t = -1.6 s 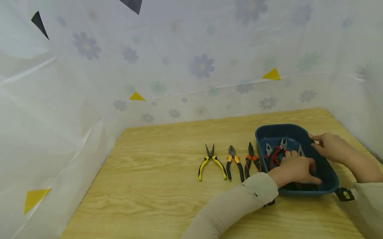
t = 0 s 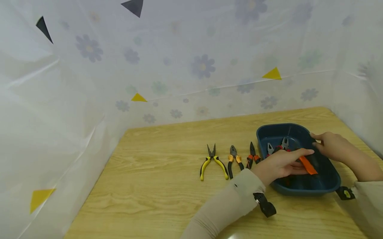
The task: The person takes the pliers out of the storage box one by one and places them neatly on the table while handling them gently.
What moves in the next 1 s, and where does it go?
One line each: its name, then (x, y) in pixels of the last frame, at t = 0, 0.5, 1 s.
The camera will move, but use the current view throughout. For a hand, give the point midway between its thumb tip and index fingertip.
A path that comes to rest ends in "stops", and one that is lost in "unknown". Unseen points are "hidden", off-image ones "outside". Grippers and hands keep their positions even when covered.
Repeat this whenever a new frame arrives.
orange and black long-nose pliers: (304, 160) (304, 154) (276, 153)
left hand: (312, 152) (311, 152) (284, 158)

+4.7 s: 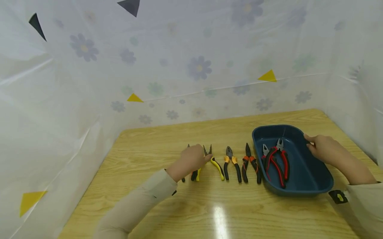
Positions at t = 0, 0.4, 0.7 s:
left hand: (208, 162) (238, 153) (255, 150)

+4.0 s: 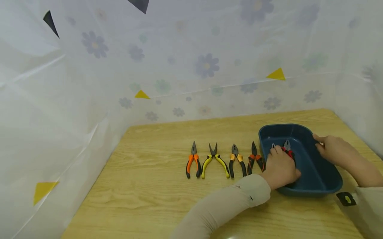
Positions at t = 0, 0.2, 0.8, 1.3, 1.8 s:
red and black combination pliers: (288, 151) (289, 152) (295, 156) (298, 148) (285, 141)
left hand: (294, 168) (296, 170) (298, 175) (298, 168) (287, 157)

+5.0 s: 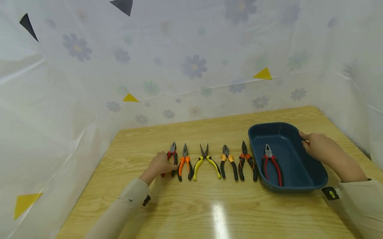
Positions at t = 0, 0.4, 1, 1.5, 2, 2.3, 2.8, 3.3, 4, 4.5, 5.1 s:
left hand: (174, 163) (174, 164) (174, 167) (174, 166) (208, 152) (241, 150) (274, 159) (282, 170) (284, 169) (284, 170) (290, 173)

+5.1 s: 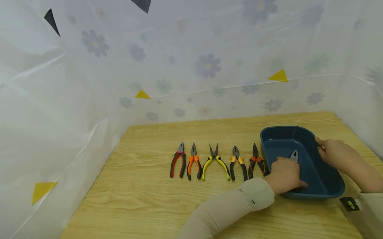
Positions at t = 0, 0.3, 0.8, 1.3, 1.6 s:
red and black combination pliers: (293, 161) (298, 162) (296, 151) (287, 140) (275, 134)
left hand: (303, 179) (305, 181) (304, 173) (292, 159) (278, 155)

